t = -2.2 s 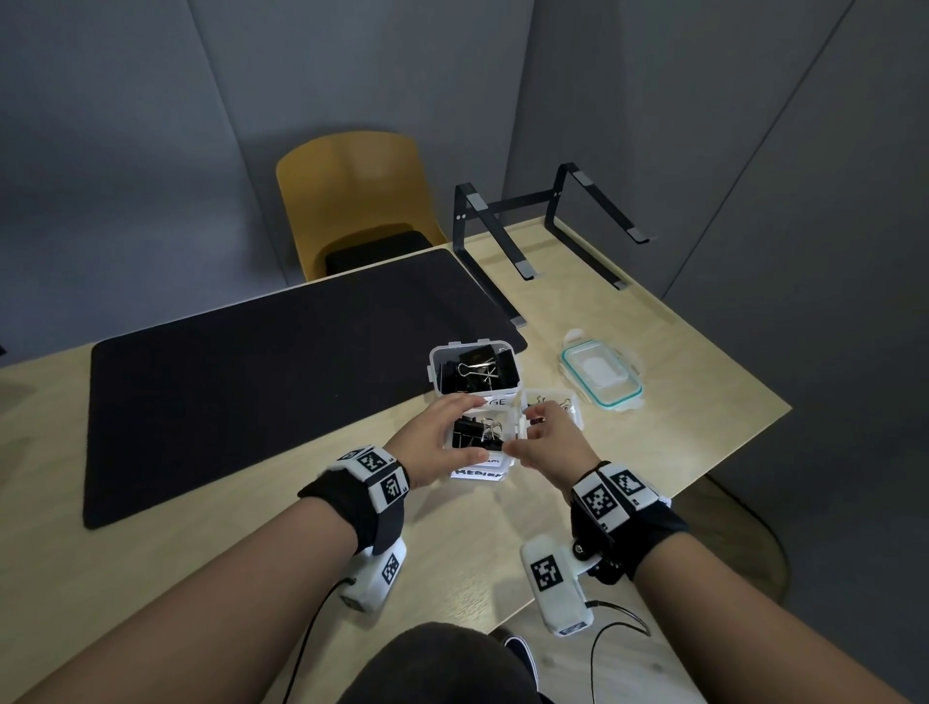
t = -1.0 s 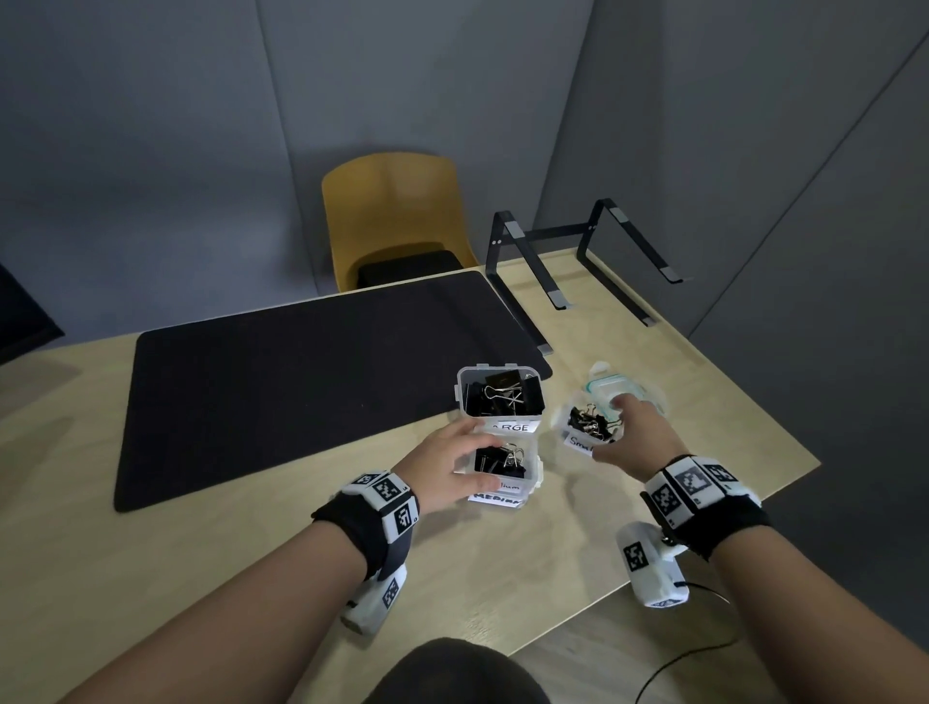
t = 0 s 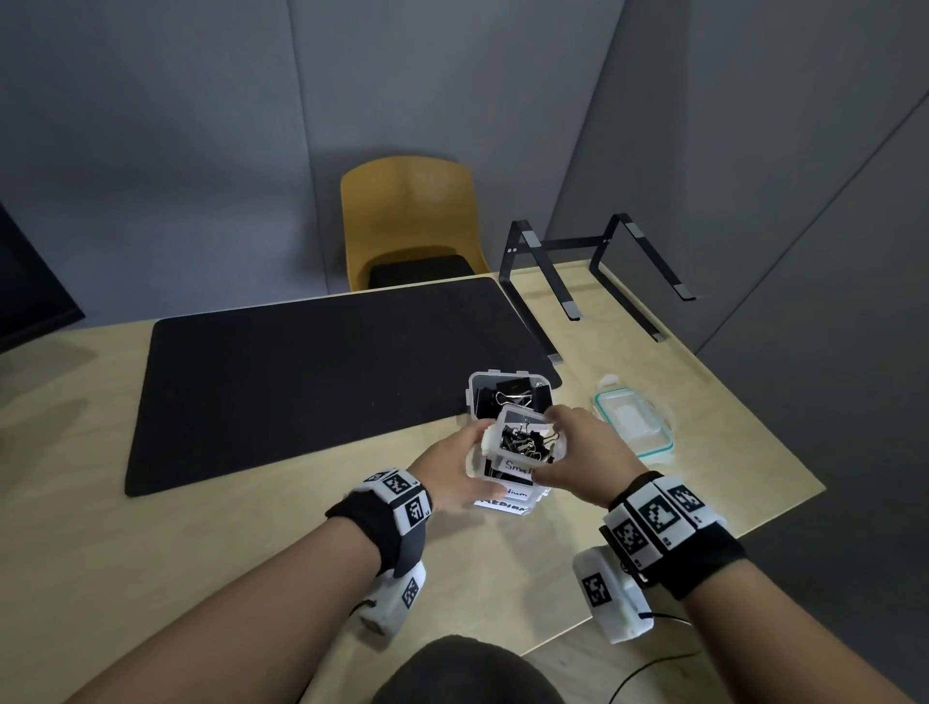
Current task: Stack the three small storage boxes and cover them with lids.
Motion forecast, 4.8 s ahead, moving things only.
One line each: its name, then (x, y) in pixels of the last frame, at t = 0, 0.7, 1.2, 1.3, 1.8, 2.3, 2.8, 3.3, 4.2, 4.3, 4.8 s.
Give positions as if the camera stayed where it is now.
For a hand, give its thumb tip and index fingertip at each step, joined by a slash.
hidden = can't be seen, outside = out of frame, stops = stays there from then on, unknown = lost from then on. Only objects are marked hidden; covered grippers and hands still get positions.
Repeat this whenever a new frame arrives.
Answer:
clear box of binder clips labeled Small: (525, 441) (533, 424) (563, 425) (566, 427) (577, 422) (580, 423) (568, 422) (538, 425) (518, 445) stops
left hand: (503, 491)/(498, 425) (502, 488)/(497, 420) (497, 455)/(503, 445) (499, 454)/(505, 445) (514, 439)/(530, 432) (527, 454)/(529, 445) (512, 456)/(525, 449) (497, 487)/(492, 423) (496, 485)/(497, 444) (494, 485)/(497, 445) (458, 458)/(485, 424)
right hand: (529, 467)/(540, 413) (540, 456)/(552, 403) (567, 454)/(582, 401) (568, 455)/(585, 403) (578, 452)/(599, 398) (579, 454)/(599, 400) (568, 452)/(590, 398) (546, 457)/(562, 402) (526, 472)/(528, 413) stops

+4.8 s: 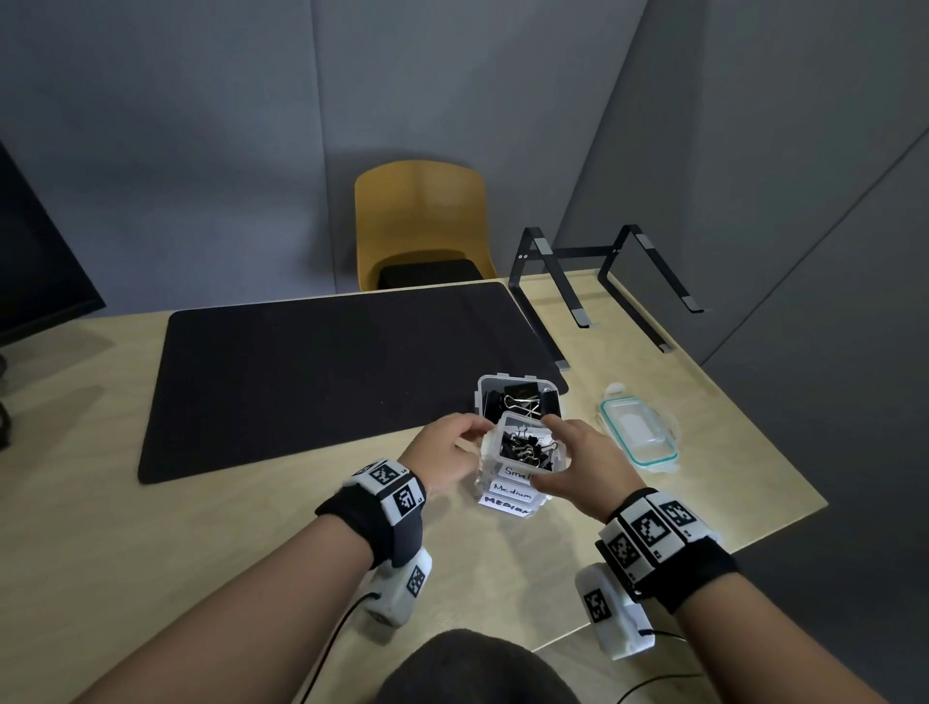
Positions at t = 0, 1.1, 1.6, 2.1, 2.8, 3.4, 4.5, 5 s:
left hand: (466, 458)/(494, 426) (511, 462)/(510, 400) (536, 471)/(538, 415) (536, 472)/(539, 417) (534, 472)/(537, 418) (537, 473)/(539, 419) stops
right hand: (530, 474)/(538, 411) (529, 477)/(538, 411) (570, 475)/(566, 438) (559, 435)/(548, 456) (564, 499)/(548, 498) (571, 454)/(575, 456) (636, 446)/(645, 438) (623, 437)/(653, 426)

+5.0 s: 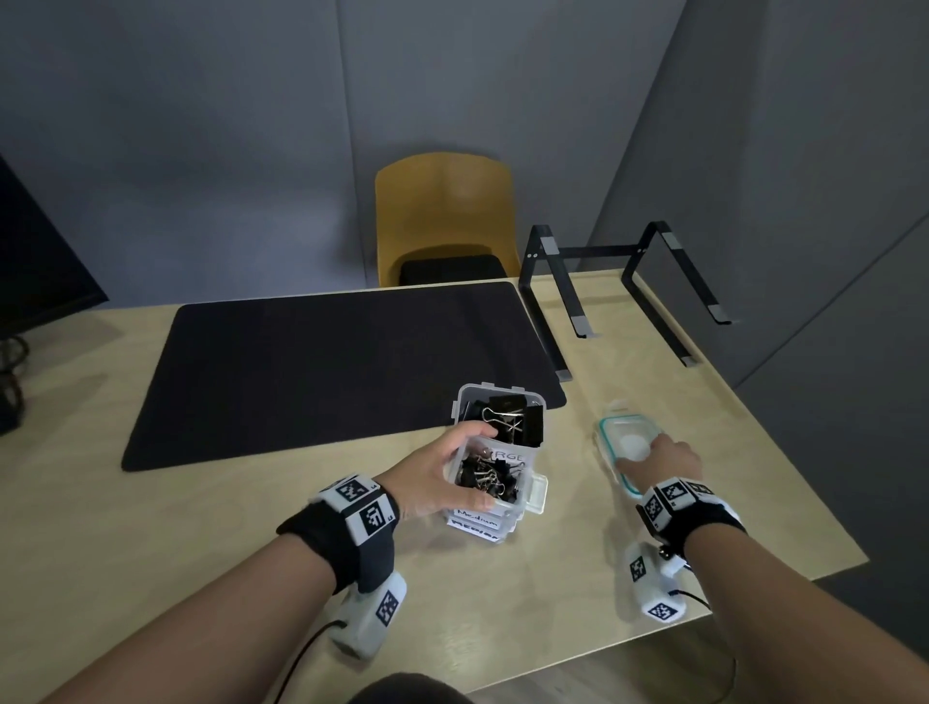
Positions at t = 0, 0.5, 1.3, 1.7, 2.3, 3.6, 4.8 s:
clear square lid: (631, 443) (636, 455) (621, 466) (559, 429) (484, 469) stops
left hand: (494, 504)/(498, 435) (497, 504)/(501, 433) (495, 502)/(499, 432) (492, 512)/(494, 421) (475, 510)/(485, 447) (477, 475)/(482, 419) (478, 471)/(480, 427)
right hand: (620, 460)/(658, 449) (623, 477)/(673, 465) (615, 485)/(657, 469) (559, 461)/(579, 414) (504, 505)/(506, 429) (508, 508)/(495, 436) (563, 465)/(571, 469)

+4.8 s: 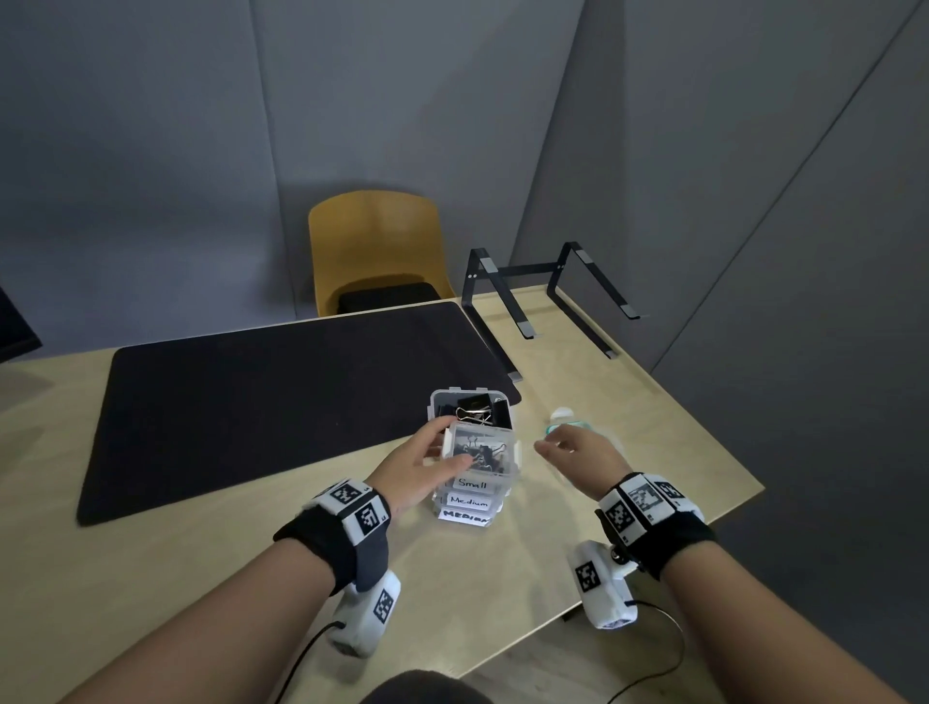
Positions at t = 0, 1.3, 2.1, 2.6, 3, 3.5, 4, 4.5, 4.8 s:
teal-rimmed lid with yellow sticker: (573, 438) (580, 393) (511, 360) (506, 357) (519, 334) (517, 351) (506, 349) (494, 373) (493, 373)
left hand: (470, 453)/(464, 418) (432, 424)/(440, 401) (459, 402)/(457, 394) (450, 415)/(449, 400) (455, 411)/(454, 399) (462, 421)/(464, 399) (426, 394)/(426, 383) (445, 412)/(436, 389) (440, 409)/(436, 391)
right hand: (537, 441)/(542, 446) (560, 403)/(569, 409) (494, 437)/(479, 413) (484, 426)/(484, 394) (492, 393)/(504, 365) (494, 413)/(503, 385) (488, 423)/(491, 379) (484, 434)/(472, 378) (480, 441)/(471, 379)

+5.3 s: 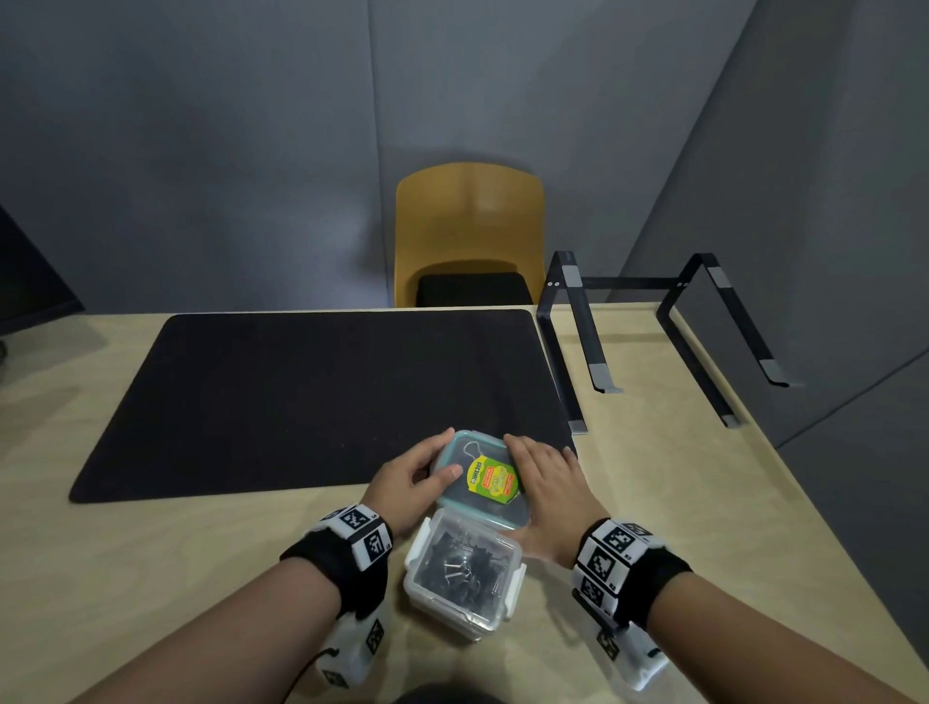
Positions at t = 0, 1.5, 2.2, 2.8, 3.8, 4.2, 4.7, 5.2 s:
left hand: (457, 466)/(455, 427) (491, 488)/(471, 458) (494, 492)/(474, 468) (496, 488)/(479, 470) (489, 481)/(468, 457) (488, 483)/(462, 451) (486, 483)/(463, 445) (488, 483)/(467, 457)
right hand: (484, 538)/(504, 434) (505, 478)/(523, 480) (546, 513)/(530, 470) (551, 498)/(535, 442) (545, 508)/(515, 456) (477, 528)/(508, 428) (466, 522)/(505, 437) (522, 509)/(557, 484)

